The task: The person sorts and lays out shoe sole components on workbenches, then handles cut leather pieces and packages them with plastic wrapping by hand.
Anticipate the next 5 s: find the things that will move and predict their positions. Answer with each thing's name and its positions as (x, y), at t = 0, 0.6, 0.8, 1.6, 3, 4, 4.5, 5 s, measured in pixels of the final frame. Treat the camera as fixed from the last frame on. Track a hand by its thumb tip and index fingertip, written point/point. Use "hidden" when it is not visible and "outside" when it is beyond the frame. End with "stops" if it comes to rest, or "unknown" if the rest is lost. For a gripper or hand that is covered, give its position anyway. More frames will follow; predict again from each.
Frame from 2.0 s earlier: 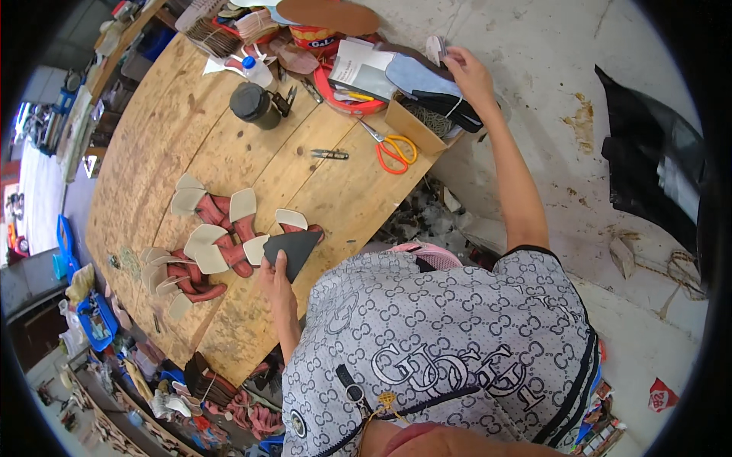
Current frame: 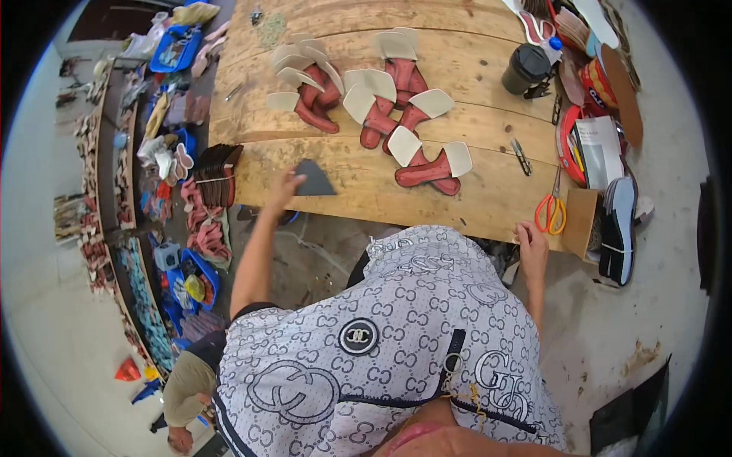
dark grey triangular leather piece: (313, 179) (261, 142) stops
dark leather strip: hidden (641, 189) (641, 189) (628, 174) (576, 183) (432, 201) (422, 196) (436, 202)
left hand: (311, 174)/(305, 163) (318, 199)/(314, 193) (315, 234)/(310, 230) (368, 219)/(363, 214) (307, 193)/(321, 185) (319, 173)/(334, 159) (335, 227)/(340, 236) (326, 222)/(326, 234)
right hand: (522, 228)/(520, 226) (557, 242)/(555, 239) (600, 229)/(599, 225) (636, 183)/(637, 190) (623, 191)/(621, 185) (567, 179)/(570, 171) (560, 187)/(564, 175) (559, 185)/(562, 175)

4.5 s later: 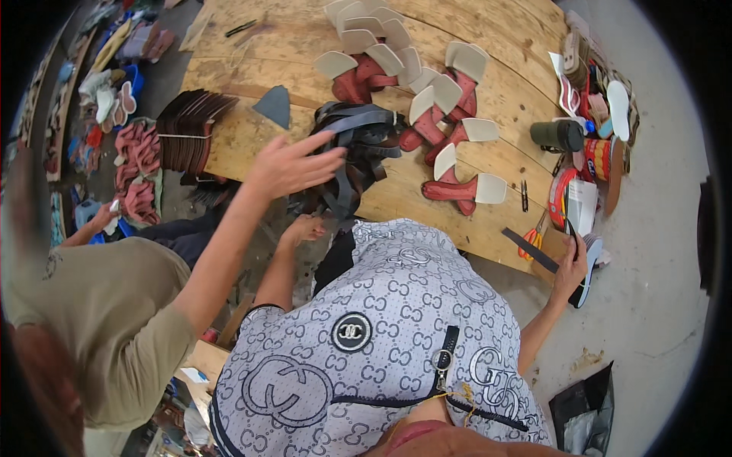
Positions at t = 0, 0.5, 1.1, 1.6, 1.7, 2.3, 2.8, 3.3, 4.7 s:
dark grey triangular leather piece: hidden hidden (225, 445) (225, 445) (225, 445) (216, 425) (210, 412) outside outside
dark leather strip: (532, 250) (525, 250) (441, 168) (398, 151) (390, 146) hidden hidden (244, 224) (345, 405)
left hand: (325, 217)/(325, 227) (323, 214)/(317, 224) (336, 274)/(342, 277) (263, 327)/(265, 320) (242, 363)/(242, 356) (231, 393)/(237, 377) (226, 376)/(225, 357) (253, 357)/(248, 359) (320, 404)/(317, 403)
right hand: (574, 242)/(577, 233) (569, 237)/(570, 229) (462, 149)/(460, 150) (414, 127)/(417, 129) (406, 124)/(409, 125) (383, 126)/(381, 126) (404, 115)/(403, 116) (268, 201)/(266, 197) (268, 389)/(314, 396)

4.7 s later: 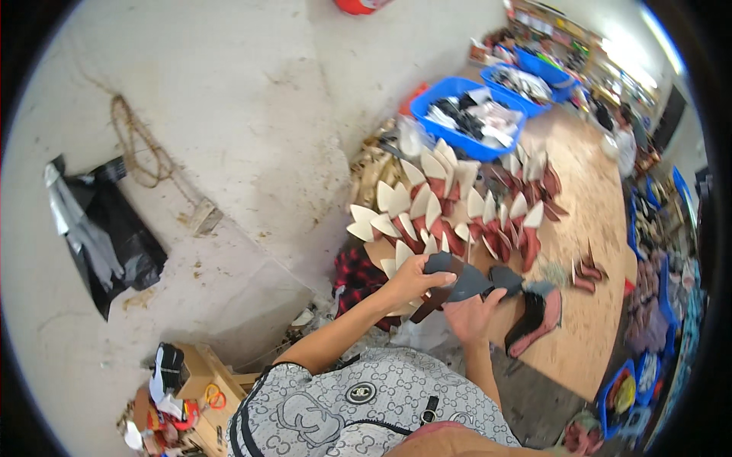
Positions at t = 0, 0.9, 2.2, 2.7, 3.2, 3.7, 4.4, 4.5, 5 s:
dark grey triangular leather piece: (460, 278) (314, 286) (369, 304) (408, 298) (425, 290) (418, 289) (414, 291) (413, 291) (390, 288)
dark leather strip: (429, 306) hidden (342, 321) (378, 329) (388, 324) (383, 320) (384, 329) stops
left hand: (454, 280)/(457, 271) (360, 287)/(357, 278) (342, 308)/(343, 302) (379, 308)/(375, 302) (385, 305)/(378, 297) (381, 301)/(372, 291) (382, 311)/(372, 297) (382, 311)/(372, 296) (378, 315)/(373, 308)
right hand: (506, 290)/(458, 265) (363, 305)/(354, 260) (374, 321)/(369, 318) (396, 316)/(388, 304) (417, 289)/(404, 290) (411, 292)/(393, 303) (395, 304)/(390, 305) (394, 305)/(389, 305) (387, 310)/(381, 306)

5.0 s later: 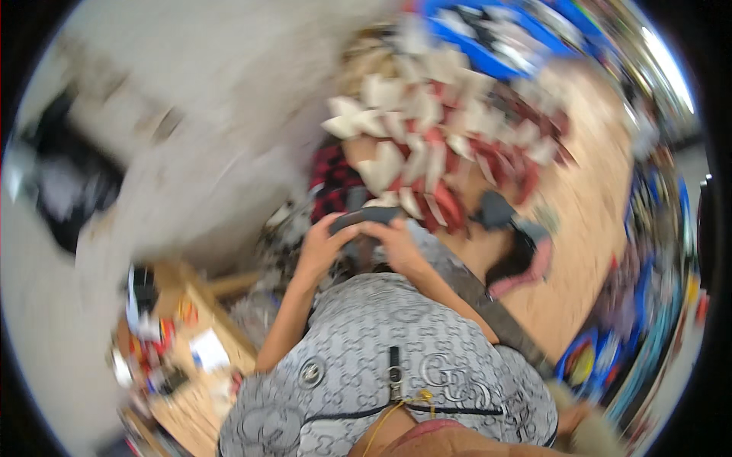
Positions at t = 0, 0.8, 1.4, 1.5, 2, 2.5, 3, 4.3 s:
dark grey triangular leather piece: (366, 217) (265, 231) (233, 255) (227, 257) (215, 292) (238, 191) (365, 114) hidden
dark leather strip: (365, 249) (244, 223) (214, 259) (211, 264) (214, 221) (221, 175) (355, 84) hidden
left hand: (356, 230)/(351, 220) (260, 246)/(253, 235) (235, 270)/(230, 264) (230, 271)/(226, 267) (218, 302)/(214, 301) (228, 212)/(227, 198) (345, 110)/(346, 109) outside
right hand: (367, 226)/(360, 220) (271, 238)/(263, 231) (240, 262)/(235, 262) (235, 263)/(231, 264) (222, 297)/(224, 297) (235, 199)/(238, 198) (374, 133)/(372, 126) (454, 277)/(457, 275)

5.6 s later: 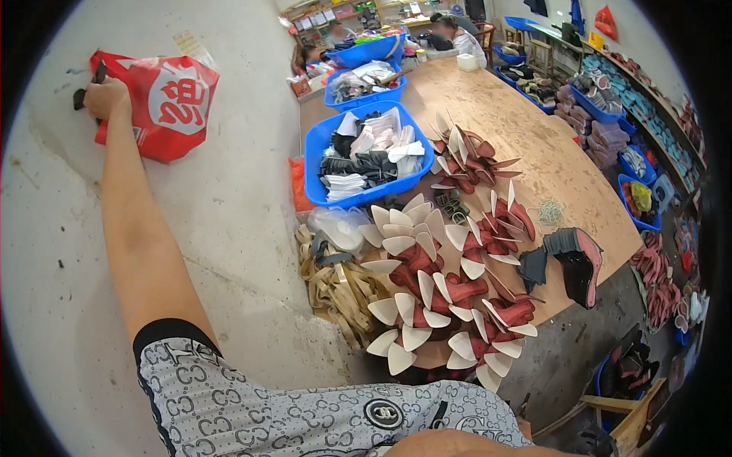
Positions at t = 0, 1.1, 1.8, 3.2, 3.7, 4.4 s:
dark grey triangular leather piece: (98, 75) (109, 90) hidden hidden hidden hidden
left hand: (105, 73)/(99, 84) (119, 97)/(119, 106) (125, 73)/(98, 94) (611, 364)/(618, 341) (628, 386)/(634, 376) (612, 432)/(614, 426)
right hand: (512, 413)/(511, 415) (511, 406)/(509, 407) (514, 414)/(512, 414) outside outside unknown

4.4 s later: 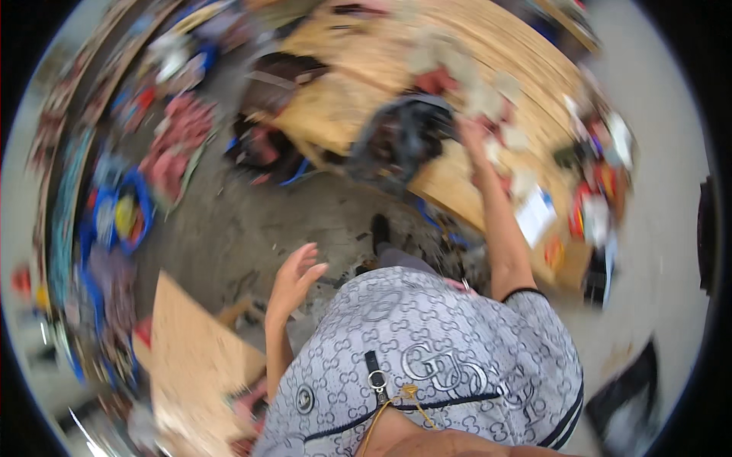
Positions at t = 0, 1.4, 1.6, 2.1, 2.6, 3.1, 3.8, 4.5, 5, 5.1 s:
tied bundle of black leather straps: (403, 137) (424, 110) (454, 141) (519, 180) (548, 250) (600, 299) (590, 345) (592, 255) (549, 241) (552, 242)
left hand: (323, 264)/(315, 243) (305, 237)/(300, 220) (313, 228)/(312, 207) (334, 235)/(336, 216) (368, 226)/(373, 208) (358, 229)/(364, 218) (370, 235)/(375, 226) (392, 215)/(394, 207) (385, 219)/(384, 212) (387, 220)/(386, 212)
right hand: (462, 116)/(456, 120) (471, 110)/(472, 76) (514, 133)/(513, 98) (548, 188)/(563, 143) (611, 284)/(620, 256) (635, 364)/(657, 333) (628, 395)/(640, 376) (622, 264)/(635, 257) (581, 216)/(590, 208) (580, 221)/(587, 214)

